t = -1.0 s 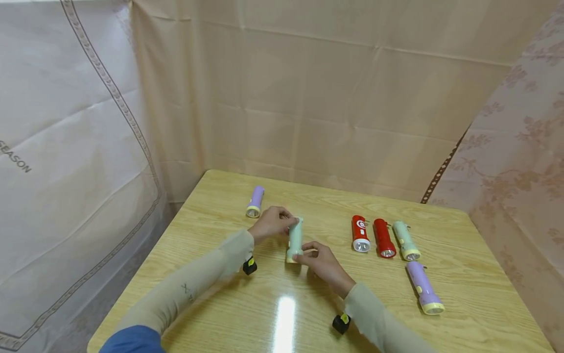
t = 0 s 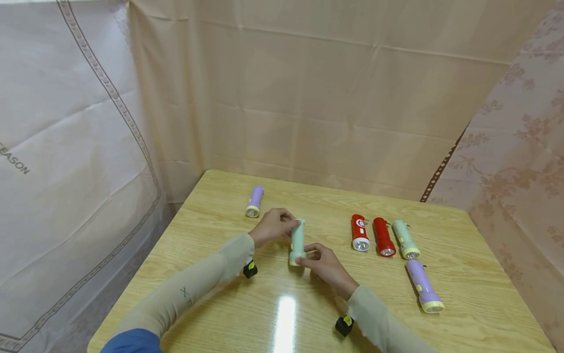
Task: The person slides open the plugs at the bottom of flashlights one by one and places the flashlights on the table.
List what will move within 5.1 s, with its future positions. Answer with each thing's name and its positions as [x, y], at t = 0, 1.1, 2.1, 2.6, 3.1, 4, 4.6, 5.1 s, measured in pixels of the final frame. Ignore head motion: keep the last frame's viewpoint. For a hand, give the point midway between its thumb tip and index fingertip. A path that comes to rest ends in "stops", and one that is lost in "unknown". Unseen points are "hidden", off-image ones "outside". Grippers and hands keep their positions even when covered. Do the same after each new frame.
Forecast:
mint green flashlight: [297, 243] [302, 248] [302, 255] stops
left hand: [299, 222] [305, 231] [306, 246] [305, 246] [305, 240] stops

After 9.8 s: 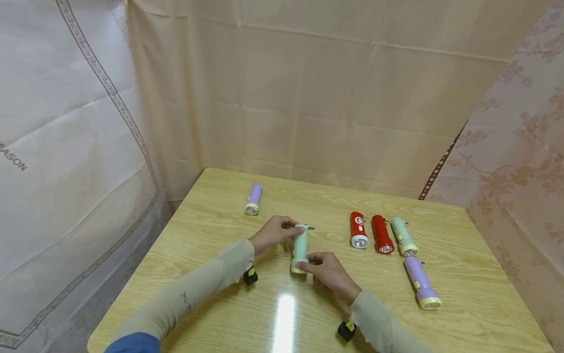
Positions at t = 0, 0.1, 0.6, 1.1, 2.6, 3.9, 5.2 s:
mint green flashlight: [300, 249] [300, 249] [299, 249] [301, 251] [325, 258] [350, 264] [372, 269]
left hand: [304, 228] [304, 228] [302, 229] [305, 230] [329, 238] [353, 242] [374, 248]
right hand: [300, 261] [299, 261] [299, 261] [302, 263] [325, 272] [352, 275] [377, 279]

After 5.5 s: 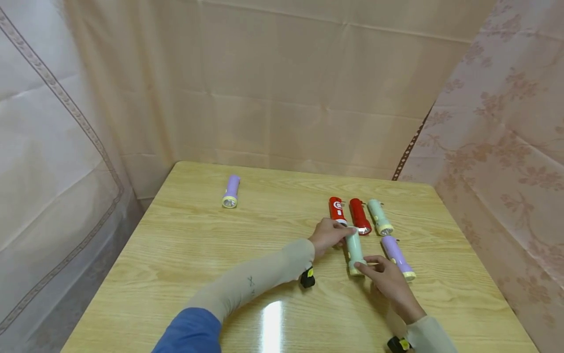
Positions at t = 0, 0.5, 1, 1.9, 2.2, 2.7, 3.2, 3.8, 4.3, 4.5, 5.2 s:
mint green flashlight: [354, 252] [360, 254] [364, 255] [368, 257] [369, 257] [371, 256] stops
left hand: [354, 233] [359, 236] [362, 238] [364, 241] [364, 241] [365, 241] [366, 243] [365, 244] [365, 245] [364, 245] [355, 241]
right hand: [359, 261] [364, 266] [368, 266] [372, 266] [374, 267] [375, 267] [376, 266] [381, 265] [383, 263] [384, 261] [374, 253]

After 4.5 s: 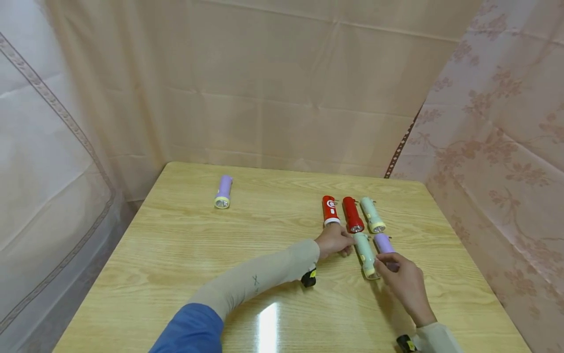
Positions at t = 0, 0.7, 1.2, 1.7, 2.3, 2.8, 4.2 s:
left hand: [357, 243] [348, 239] [332, 235] [313, 228] [293, 221] [285, 218] [249, 190]
right hand: [376, 258] [366, 251] [348, 249] [332, 245] [315, 243] [305, 244] [277, 238]

